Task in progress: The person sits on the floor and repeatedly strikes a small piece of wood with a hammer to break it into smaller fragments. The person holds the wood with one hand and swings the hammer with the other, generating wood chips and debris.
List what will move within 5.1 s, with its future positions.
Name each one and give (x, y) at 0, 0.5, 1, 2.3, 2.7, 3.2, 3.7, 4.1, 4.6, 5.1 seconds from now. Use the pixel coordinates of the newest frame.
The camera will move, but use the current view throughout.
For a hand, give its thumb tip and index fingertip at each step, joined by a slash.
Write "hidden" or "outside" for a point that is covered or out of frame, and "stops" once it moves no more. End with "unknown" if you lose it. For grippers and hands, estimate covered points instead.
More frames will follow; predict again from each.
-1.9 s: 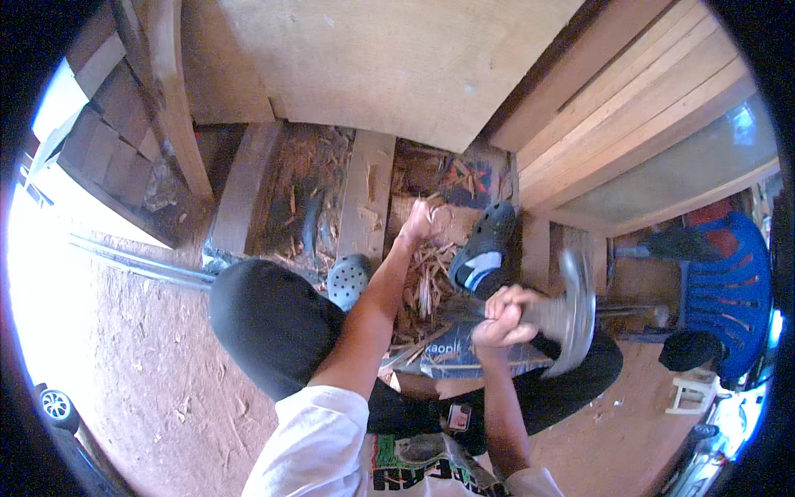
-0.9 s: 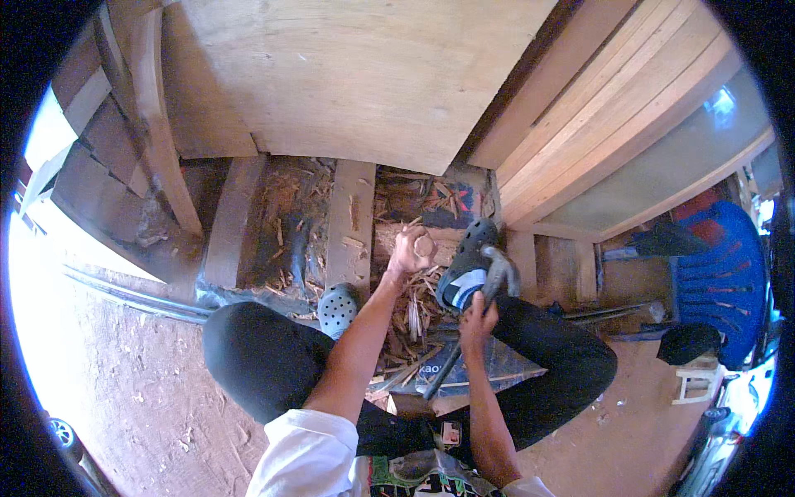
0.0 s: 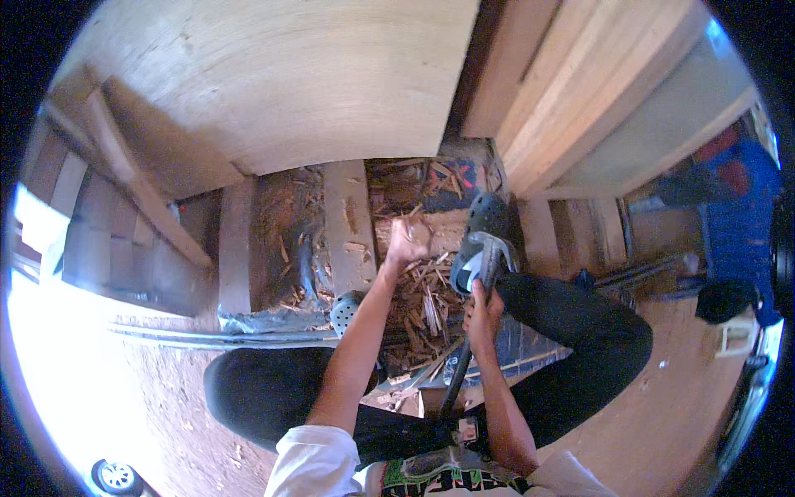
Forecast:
metal claw hammer: (482, 296) (465, 294) (506, 311) (459, 284) (503, 285) (449, 287) (491, 286) (453, 284) (463, 284) (479, 287)
wooden-handled chisel: (417, 234) (413, 235) (419, 235) (408, 239) (425, 224) (406, 236) (432, 230) (460, 255) stops
left hand: (432, 244)/(423, 230) (429, 233)/(422, 232) (431, 232)/(421, 229) (419, 246)/(402, 209) (436, 222)/(426, 222) (415, 259)/(385, 211) (433, 237)/(417, 212) (414, 256)/(381, 214) (423, 250)/(385, 211) (429, 251)/(397, 207)
right hand: (475, 283)/(476, 295) (457, 282)/(454, 287) (480, 312)/(484, 303) (465, 267)/(454, 286) (516, 267)/(501, 284) (443, 265)/(443, 288) (504, 263)/(490, 282) (453, 257)/(445, 282) (469, 255)/(459, 278) (491, 257)/(477, 278)

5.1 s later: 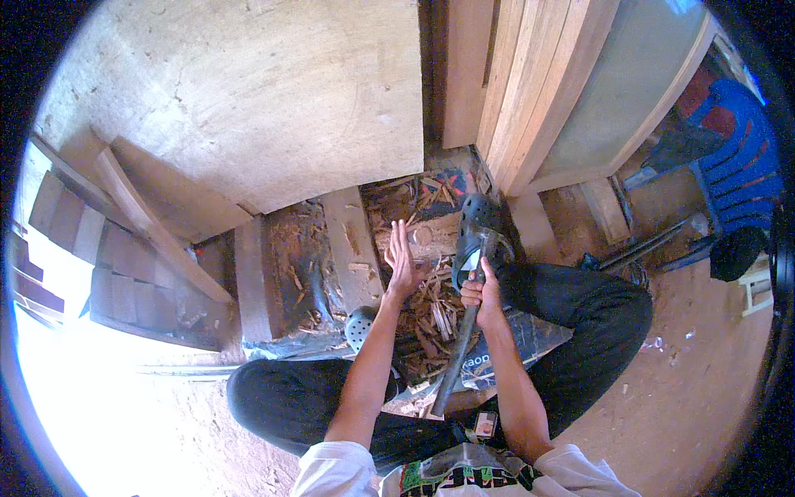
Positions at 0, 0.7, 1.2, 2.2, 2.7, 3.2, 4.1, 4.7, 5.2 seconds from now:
metal claw hammer: (477, 286) (485, 282) (477, 285) (472, 300) (469, 298) (481, 296) (513, 260) (502, 297) (497, 273)
wooden-handled chisel: (421, 236) (390, 247) (398, 240) (356, 244) (320, 200) (391, 220) (394, 220) (399, 218) (408, 228)
left hand: (429, 260)/(392, 224) (405, 239)/(400, 242) (410, 229)/(405, 239) (337, 228)/(343, 238) (297, 182)/(299, 194) (404, 200)/(396, 218) (415, 212)/(407, 219) (423, 218)/(414, 226) (423, 221)/(416, 234)
right hand: (485, 255)/(474, 277) (491, 254)/(479, 277) (480, 259)/(470, 283) (476, 272)/(468, 293) (471, 271)/(466, 292) (483, 271)/(477, 289) (501, 251)/(502, 266) (487, 289)/(492, 302) (481, 273)/(490, 281)

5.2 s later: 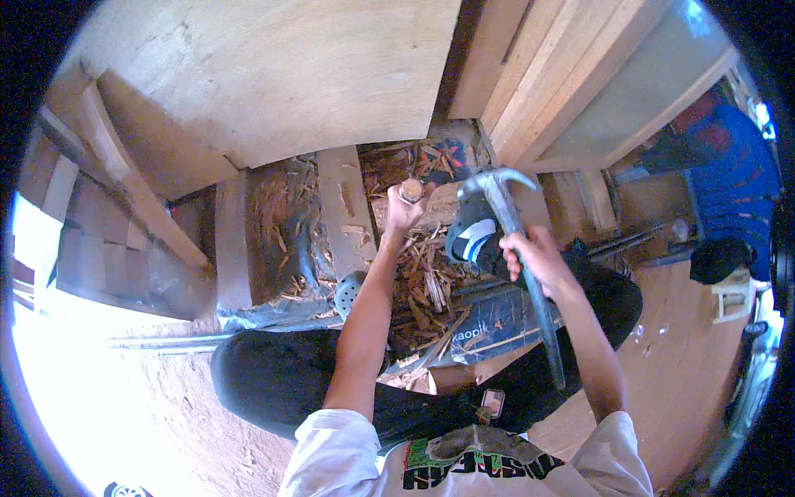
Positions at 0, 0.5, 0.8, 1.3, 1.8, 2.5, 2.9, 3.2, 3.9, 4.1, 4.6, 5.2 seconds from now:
metal claw hammer: (517, 242) (469, 220) (490, 160) (494, 189) (480, 165) (498, 188) (495, 199) (494, 199) (494, 205) (492, 212) (479, 199) (466, 198)
wooden-handled chisel: (411, 193) (413, 195) (419, 194) (385, 178) (402, 181) (392, 175) (395, 174) (396, 180) (400, 177) (398, 179) (413, 191) (421, 191)
left hand: (429, 186)/(420, 199) (426, 192)/(424, 193) (426, 194)/(425, 193) (406, 174)/(401, 182) (414, 182)/(408, 187) (410, 175)/(406, 179) (411, 174)/(406, 179) (410, 178)/(407, 183) (414, 177)/(410, 182) (411, 179)/(408, 185) (422, 190)/(420, 194) (429, 189)/(428, 188)
right hand: (501, 240)/(508, 250) (442, 209)/(455, 211) (464, 163)/(473, 171) (475, 189)/(489, 203) (461, 163)/(475, 176) (482, 182)/(492, 199) (480, 197)/(490, 212) (481, 197)/(490, 212) (480, 200)/(489, 217) (477, 205)/(486, 221) (462, 190)/(471, 205) (441, 190)/(454, 197)

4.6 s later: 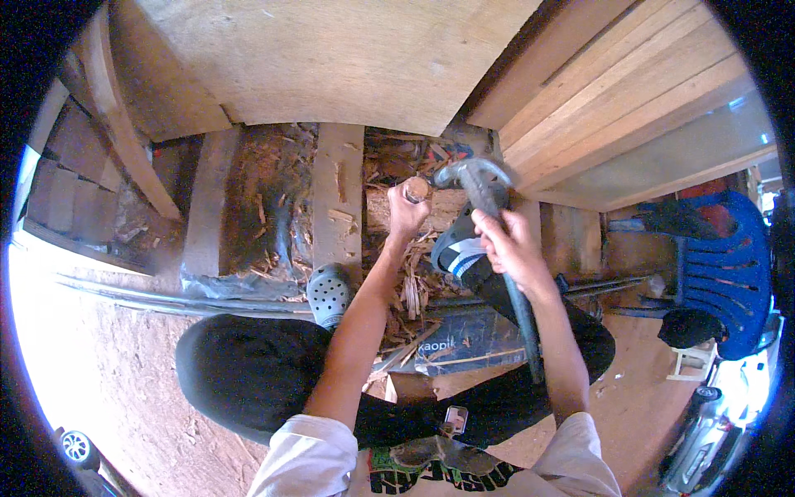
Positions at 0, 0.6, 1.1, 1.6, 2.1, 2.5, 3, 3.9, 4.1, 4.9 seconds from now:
metal claw hammer: (494, 226) (475, 217) (486, 223) (522, 161) (479, 184) (462, 192) (520, 111) (495, 285) (505, 288) (478, 298)
wooden-handled chisel: (415, 191) (424, 193) (404, 174) (407, 172) (406, 170) (404, 174) (404, 172) (408, 219) (422, 272) (393, 176)
left hand: (425, 193)/(422, 196) (433, 193)/(431, 191) (425, 178)/(416, 175) (423, 176)/(418, 175) (422, 175)/(417, 177) (423, 177)/(419, 175) (421, 177)/(414, 181) (423, 215)/(419, 220) (428, 267)/(427, 262) (405, 132)/(398, 140)
right hand: (479, 213)/(484, 230) (452, 202)/(462, 212) (467, 209)/(471, 217) (501, 171)/(494, 168) (462, 168)/(466, 185) (445, 165)/(455, 173) (498, 102)/(492, 122) (496, 264)/(485, 284) (509, 267)/(497, 286) (480, 274)/(475, 285)

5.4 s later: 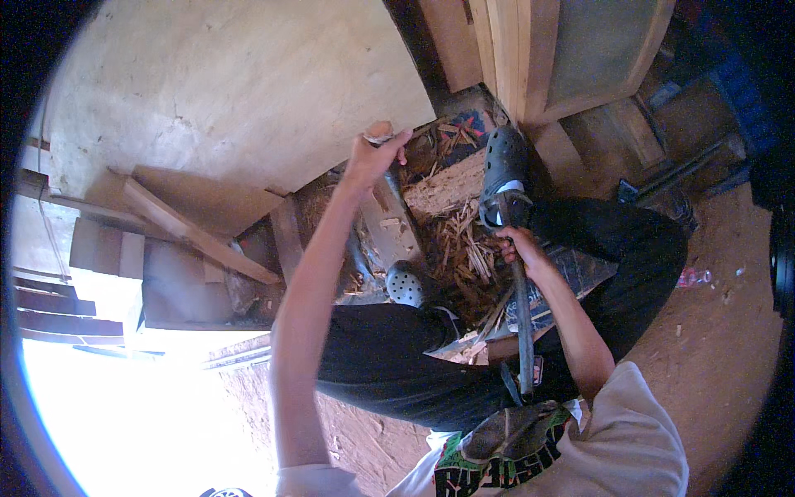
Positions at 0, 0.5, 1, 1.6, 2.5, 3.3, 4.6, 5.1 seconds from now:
metal claw hammer: (513, 248) (509, 248) (510, 250) (511, 248) (463, 140) (462, 89) (487, 204) (488, 197)
wooden-handled chisel: (386, 159) (395, 187) (413, 194) (404, 195) (417, 193) (429, 189) (424, 179) (403, 177)
left hand: (411, 131)/(398, 149) (411, 169)/(400, 177) (425, 187)/(416, 185) (420, 190)/(405, 183) (437, 189)/(431, 197) (442, 187)/(438, 188) (431, 165)/(426, 163) (405, 164)/(405, 166)
right hand: (498, 234)/(500, 236) (494, 240)/(498, 242) (495, 239)/(498, 242) (495, 238)/(502, 240) (448, 153)/(458, 160) (445, 117)/(449, 136) (473, 194)/(483, 209) (474, 187)/(483, 204)

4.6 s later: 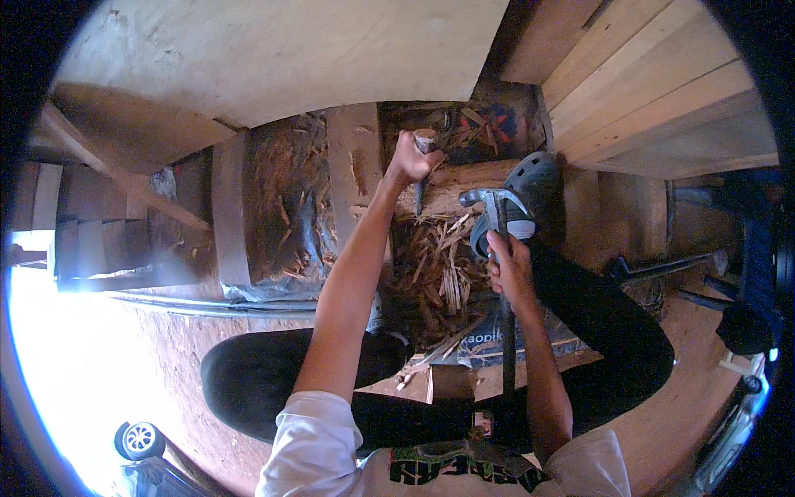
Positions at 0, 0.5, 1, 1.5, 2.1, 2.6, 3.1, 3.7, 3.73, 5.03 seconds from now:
metal claw hammer: (502, 251) (512, 251) (516, 257) (513, 257) (512, 256) (510, 256) (522, 256) (475, 259) (476, 257) (493, 256)
wooden-handled chisel: (422, 168) (402, 163) (376, 178) (359, 204) (364, 203) (374, 202) (437, 206) (430, 202) (431, 197) (437, 198)
left hand: (439, 155)/(432, 149) (412, 147)/(410, 150) (387, 158)/(381, 167) (373, 186)/(368, 191) (377, 185)/(364, 190) (393, 188)/(389, 193) (436, 209)/(435, 192) (450, 205)/(434, 184) (451, 205)/(434, 182) (458, 203)/(442, 183)
right hand: (491, 234)/(493, 251) (502, 235)/(501, 253) (506, 238)/(502, 251) (502, 238)/(501, 251) (500, 236)/(500, 249) (499, 236)/(500, 251) (503, 240)/(507, 252) (456, 247)/(470, 238) (457, 248)/(470, 236) (476, 249)/(487, 236)

